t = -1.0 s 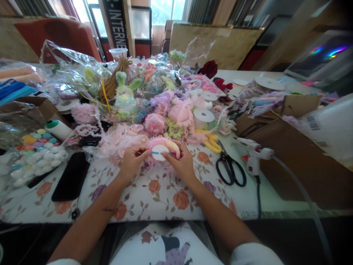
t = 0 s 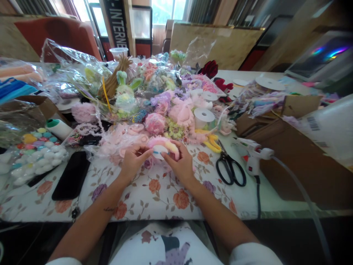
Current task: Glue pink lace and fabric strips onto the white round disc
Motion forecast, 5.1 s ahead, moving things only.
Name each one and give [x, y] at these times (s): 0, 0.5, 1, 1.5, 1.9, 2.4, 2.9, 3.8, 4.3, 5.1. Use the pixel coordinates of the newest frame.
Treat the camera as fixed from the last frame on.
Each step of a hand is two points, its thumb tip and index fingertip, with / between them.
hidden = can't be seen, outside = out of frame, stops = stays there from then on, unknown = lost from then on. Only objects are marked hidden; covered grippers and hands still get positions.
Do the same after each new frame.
white round disc with pink lace: [160, 151] [160, 151] [160, 149] [171, 142] [173, 141] [165, 147] [160, 151] [160, 152] [172, 142] [161, 155]
pink and yellow fuzzy strip: [172, 146] [172, 145] [173, 143] [183, 137] [186, 136] [178, 140] [173, 144] [173, 147] [185, 135] [172, 145]
left hand: [153, 149]/[151, 151] [152, 150]/[151, 150] [150, 150]/[149, 149] [151, 153]/[153, 155] [137, 142]/[139, 152] [148, 148]/[149, 145] [151, 150]/[151, 150] [152, 152]/[151, 154] [147, 145]/[147, 154] [142, 146]/[144, 137]
right hand: [163, 153]/[169, 141] [163, 152]/[170, 141] [164, 150]/[171, 141] [175, 142]/[178, 141] [179, 141]/[182, 142] [170, 147]/[175, 139] [164, 151]/[170, 141] [163, 154]/[169, 142] [178, 141]/[181, 139] [165, 152]/[169, 141]

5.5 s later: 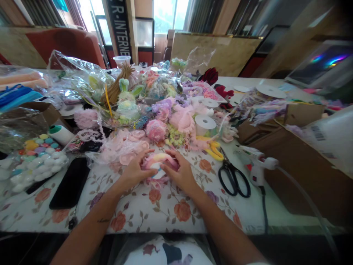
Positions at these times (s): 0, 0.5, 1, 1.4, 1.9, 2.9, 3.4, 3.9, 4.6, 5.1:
white round disc with pink lace: [157, 169] [158, 161] [157, 161] [158, 167] [158, 164] [159, 166] [159, 166] [160, 164] [155, 157] [153, 156]
pink and yellow fuzzy strip: [162, 157] [150, 170] [135, 181] [138, 181] [134, 168] [139, 171] [143, 174] [147, 174] [143, 168] [145, 167]
white hot glue gun: [257, 161] [257, 161] [257, 161] [257, 161] [257, 161] [257, 161] [257, 161] [257, 161] [261, 161] [272, 165]
left hand: [157, 171]/[154, 150] [156, 166]/[153, 150] [156, 165]/[152, 151] [158, 171]/[156, 152] [140, 151]/[150, 152] [149, 164]/[146, 170] [153, 163]/[153, 161] [158, 170]/[151, 159] [152, 162]/[144, 154] [150, 160]/[144, 153]
right hand: [162, 164]/[164, 153] [159, 177]/[152, 174] [146, 196]/[142, 184] [160, 171]/[162, 149] [160, 166]/[166, 151] [162, 167]/[166, 151] [162, 167]/[167, 152] [163, 166]/[169, 151] [254, 174]/[262, 170] [246, 171]/[242, 167]

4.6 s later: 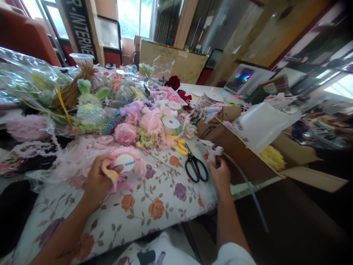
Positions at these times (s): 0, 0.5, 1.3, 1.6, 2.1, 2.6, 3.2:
pink and yellow fuzzy strip: [112, 175] [114, 174] [118, 172] stops
white hot glue gun: [212, 150] [215, 152] [148, 172] stops
left hand: [122, 167]/[113, 160] [119, 166]/[113, 159] [116, 167]/[119, 161] stops
right hand: [209, 161]/[214, 157] [201, 160]/[199, 158] [142, 181]/[142, 187] stops

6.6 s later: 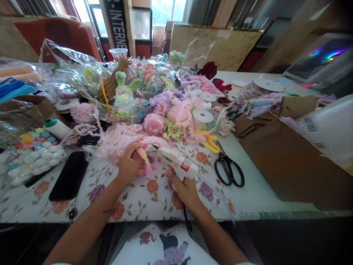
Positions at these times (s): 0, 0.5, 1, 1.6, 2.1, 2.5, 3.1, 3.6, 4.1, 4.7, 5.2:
white round disc with pink lace: [151, 149] [152, 149] [151, 149] [151, 149] [152, 149] [151, 149] [151, 149] [149, 148] [145, 145] [147, 146] [150, 149]
pink and yellow fuzzy strip: [145, 157] [144, 157] [144, 157] [144, 157] [144, 157] [144, 157] [143, 157] [141, 157] [136, 156] [138, 156] [143, 160]
white hot glue gun: [178, 161] [181, 161] [180, 161] [180, 161] [182, 161] [180, 162] [180, 162] [181, 162] [215, 168] [253, 152] [253, 153]
left hand: [144, 154]/[144, 147] [143, 154]/[144, 148] [143, 154]/[144, 148] [143, 154]/[144, 148] [144, 153]/[144, 148] [144, 154]/[144, 148] [145, 154]/[143, 148] [145, 152]/[141, 146] [144, 150]/[133, 142] [146, 151]/[136, 143] [147, 152]/[141, 142]
right hand: [169, 171]/[168, 178] [170, 169]/[172, 182] [170, 170]/[172, 185] [170, 170]/[172, 184] stops

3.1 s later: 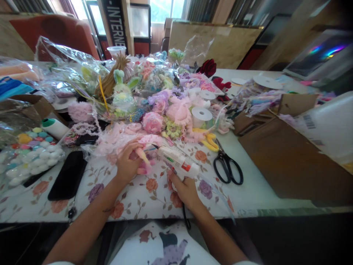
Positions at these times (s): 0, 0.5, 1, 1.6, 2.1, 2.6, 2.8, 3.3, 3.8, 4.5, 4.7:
white round disc with pink lace: [150, 148] [148, 147] [144, 144] [146, 145] [149, 148] [154, 152] [157, 154] [158, 157] [156, 154] [152, 151] [152, 152]
pink and yellow fuzzy strip: [142, 156] [140, 155] [135, 155] [137, 155] [142, 158] [144, 162] [146, 164] [147, 168] [148, 166] [147, 161] [153, 158]
white hot glue gun: [179, 160] [179, 160] [214, 166] [252, 149] stops
left hand: [144, 152]/[142, 147] [144, 151]/[139, 145] [143, 148]/[132, 141] [144, 150]/[135, 142] [146, 151]/[139, 141] [151, 156]/[147, 141] [155, 161]/[149, 142] [157, 163]/[158, 148] [155, 159]/[153, 146] [142, 155]/[150, 145] [146, 156]/[151, 145]

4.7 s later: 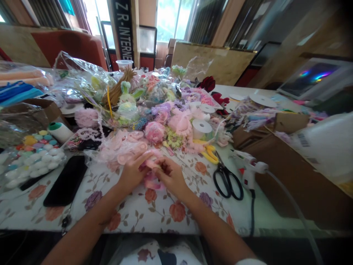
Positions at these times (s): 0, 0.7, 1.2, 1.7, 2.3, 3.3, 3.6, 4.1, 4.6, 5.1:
white round disc with pink lace: [153, 160] [155, 172] [155, 172] [155, 172] [155, 172] [154, 168] [154, 169] [153, 169] [152, 169] [152, 164]
pink and yellow fuzzy strip: [154, 167] [168, 176] [168, 180] [169, 181] [169, 181] [169, 178] [168, 178] [170, 184] [169, 183] [169, 178]
left hand: [146, 164]/[153, 154] [153, 174]/[156, 160] [155, 173]/[156, 159] [155, 172]/[156, 159] [155, 172]/[156, 159] [154, 168]/[153, 155] [153, 168]/[152, 155] [154, 168]/[153, 155] [153, 167]/[152, 154] [151, 163]/[151, 152]
right hand: [153, 167]/[155, 168] [161, 161]/[160, 161] [162, 163]/[161, 164] [162, 165]/[163, 166] [163, 167]/[162, 170] [162, 165]/[160, 165] [163, 164]/[160, 166] [161, 166]/[154, 159] [161, 166]/[156, 160] [157, 166]/[162, 152]

